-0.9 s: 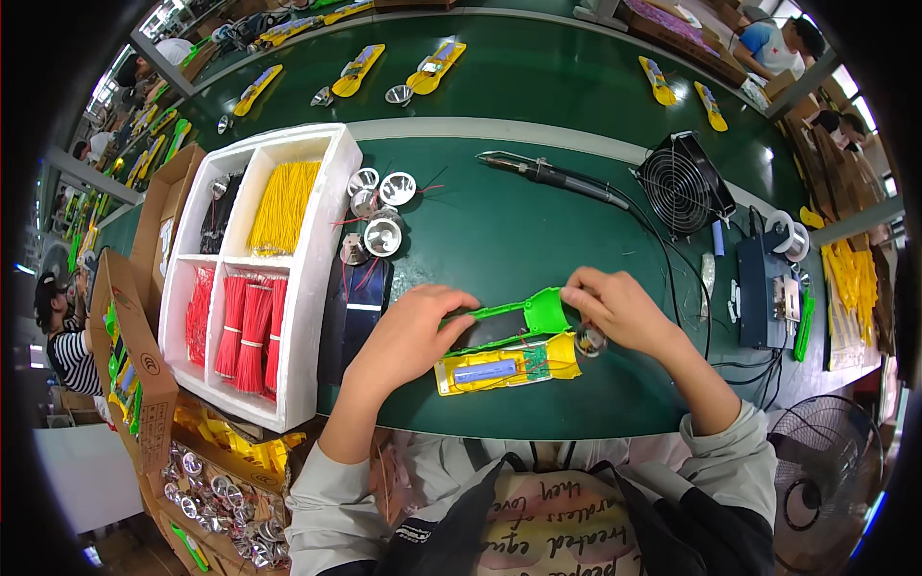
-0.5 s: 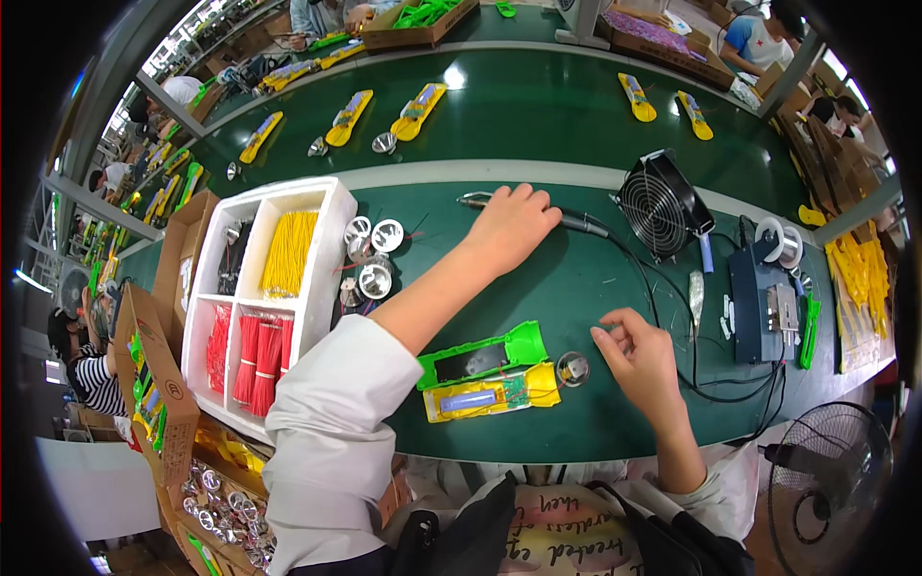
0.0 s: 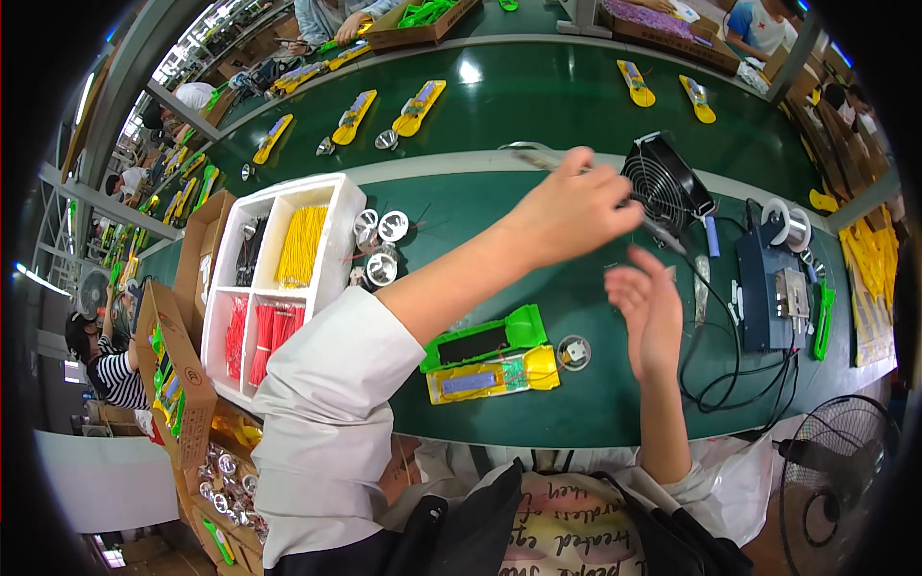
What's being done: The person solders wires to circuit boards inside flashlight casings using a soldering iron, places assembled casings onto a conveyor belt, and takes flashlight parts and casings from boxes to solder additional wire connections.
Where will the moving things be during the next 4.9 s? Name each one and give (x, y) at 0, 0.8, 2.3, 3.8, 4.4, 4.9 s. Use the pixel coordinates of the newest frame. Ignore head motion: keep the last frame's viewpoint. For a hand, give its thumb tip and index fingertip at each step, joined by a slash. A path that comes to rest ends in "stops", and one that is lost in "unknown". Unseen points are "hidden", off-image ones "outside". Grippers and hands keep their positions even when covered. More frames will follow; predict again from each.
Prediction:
black soldering iron: (602, 193) (803, 379) (693, 339) (595, 388) stops
left hand: (610, 216)/(627, 213) (493, 392)/(496, 356) (481, 394)/(480, 386) (489, 398)/(487, 387) stops
right hand: (659, 266)/(627, 259) (806, 380)/(806, 365) (710, 347)/(716, 333) (597, 401)/(625, 384) (590, 412)/(619, 394) (590, 411)/(619, 394)

